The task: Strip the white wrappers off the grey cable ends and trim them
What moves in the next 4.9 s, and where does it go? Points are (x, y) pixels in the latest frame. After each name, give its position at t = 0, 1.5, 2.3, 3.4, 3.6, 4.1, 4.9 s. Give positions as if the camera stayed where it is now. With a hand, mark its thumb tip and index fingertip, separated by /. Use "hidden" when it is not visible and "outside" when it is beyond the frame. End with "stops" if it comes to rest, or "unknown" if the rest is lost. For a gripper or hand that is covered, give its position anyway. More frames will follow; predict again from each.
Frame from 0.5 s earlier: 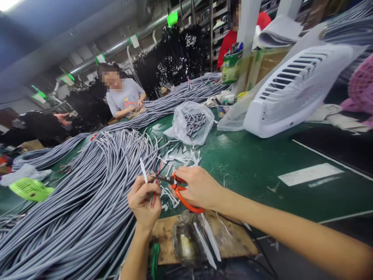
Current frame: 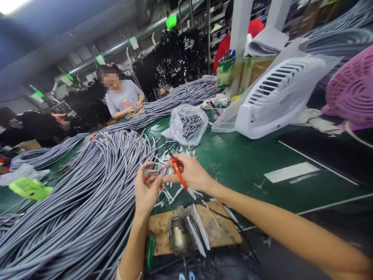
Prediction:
orange-handled scissors: (176, 166) (212, 184) (225, 182) stops
short grey cable piece with white wrapper: (157, 173) (157, 164) (163, 164) (167, 163) (169, 164) (171, 168) (170, 170)
left hand: (166, 174)/(155, 165) (165, 159)/(166, 157) (165, 166)/(167, 163) (169, 168)/(171, 163) (169, 169)/(171, 164) (173, 170)/(176, 168) (169, 172)/(172, 167)
right hand: (163, 176)/(174, 171) (215, 191)/(218, 192) (181, 161)/(182, 161) (177, 163)/(177, 172) (176, 166)/(178, 174) (175, 166)/(178, 179) (176, 165)/(178, 174)

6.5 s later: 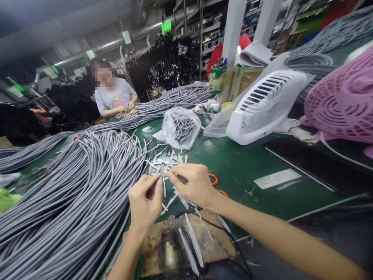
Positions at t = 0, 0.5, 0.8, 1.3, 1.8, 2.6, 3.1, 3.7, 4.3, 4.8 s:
short grey cable piece with white wrapper: (163, 173) (160, 175) (159, 176) (159, 173) (152, 173) (152, 172) (158, 174) (153, 174) (158, 175) (152, 176)
left hand: (160, 180)/(164, 175) (160, 180)/(164, 177) (158, 180)/(163, 178) (158, 181)/(162, 176) (150, 174)/(158, 179) (153, 172)/(159, 178) (158, 177)/(161, 190) (150, 175)/(156, 175) (162, 180)/(160, 174) (156, 180)/(153, 176)
right hand: (167, 170)/(170, 179) (165, 174)/(170, 186) (164, 180)/(165, 186) (164, 171)/(166, 179) (166, 171)/(168, 179) (161, 192)/(163, 198) (163, 174)/(171, 189) (163, 201)/(162, 205) (160, 175)/(161, 170) (168, 171)/(169, 172)

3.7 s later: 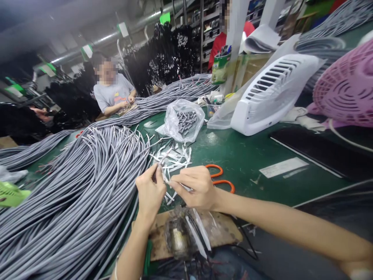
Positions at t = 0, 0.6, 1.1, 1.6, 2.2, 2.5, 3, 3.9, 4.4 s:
short grey cable piece with white wrapper: (159, 165) (165, 165) (159, 166) (164, 170) (155, 168) (159, 167) (162, 166) (167, 165) (166, 159)
left hand: (157, 165)/(162, 165) (169, 169)/(167, 164) (163, 169)/(160, 166) (164, 173)/(165, 170) (157, 169)/(159, 170) (161, 167)/(162, 169) (165, 168)/(166, 164) (169, 169)/(170, 167) (167, 166)/(165, 161)
right hand: (172, 188)/(171, 193) (167, 164)/(168, 161) (175, 160)/(176, 162) (173, 167)/(175, 171) (174, 204)/(172, 207) (171, 161)/(178, 165) (170, 167)/(173, 178) (176, 147)/(179, 160) (177, 156)/(170, 159)

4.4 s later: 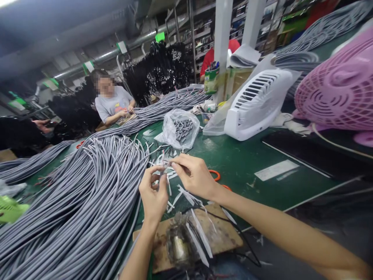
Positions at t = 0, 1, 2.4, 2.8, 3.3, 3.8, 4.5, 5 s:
short grey cable piece with white wrapper: (164, 167) (159, 186) (162, 172) (164, 177) (170, 180) (172, 176) (170, 182) (160, 184)
left hand: (165, 174)/(164, 169) (166, 182)/(165, 192) (163, 175)/(161, 173) (164, 180)/(165, 177) (169, 183)/(171, 179) (169, 183)/(173, 176) (172, 185)/(161, 191) (164, 178)/(146, 192)
right hand: (174, 164)/(168, 167) (186, 135)/(183, 139) (178, 165)/(178, 168) (176, 171)/(173, 173) (175, 173)/(174, 180) (176, 169)/(178, 179) (176, 184)/(164, 160) (174, 171)/(176, 158)

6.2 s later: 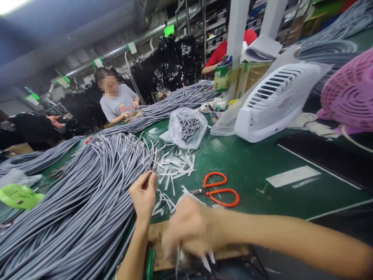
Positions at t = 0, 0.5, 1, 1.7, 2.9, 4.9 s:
short grey cable piece with white wrapper: (154, 169) (168, 177) (162, 177) (169, 179) (166, 181) (177, 168)
left hand: (155, 173)/(157, 176) (170, 182)/(173, 183) (161, 177)/(159, 172) (167, 179)/(170, 173) (169, 182)/(157, 189) (176, 172)/(178, 165)
right hand: (167, 221)/(167, 231) (172, 175)/(172, 182) (167, 179)/(168, 185) (172, 174)/(171, 177) (170, 179)/(168, 163) (183, 164)/(186, 179)

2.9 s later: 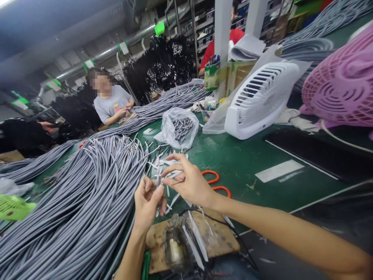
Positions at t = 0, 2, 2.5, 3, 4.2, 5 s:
short grey cable piece with white wrapper: (159, 183) (168, 170) (167, 170) (165, 171) (160, 170) (165, 170)
left hand: (162, 184)/(150, 192) (167, 173)/(170, 167) unknown
right hand: (162, 181)/(160, 165) (174, 165)/(178, 180) (170, 174)/(176, 190) (172, 170)/(178, 183) (167, 173)/(176, 187) (179, 165)/(169, 168)

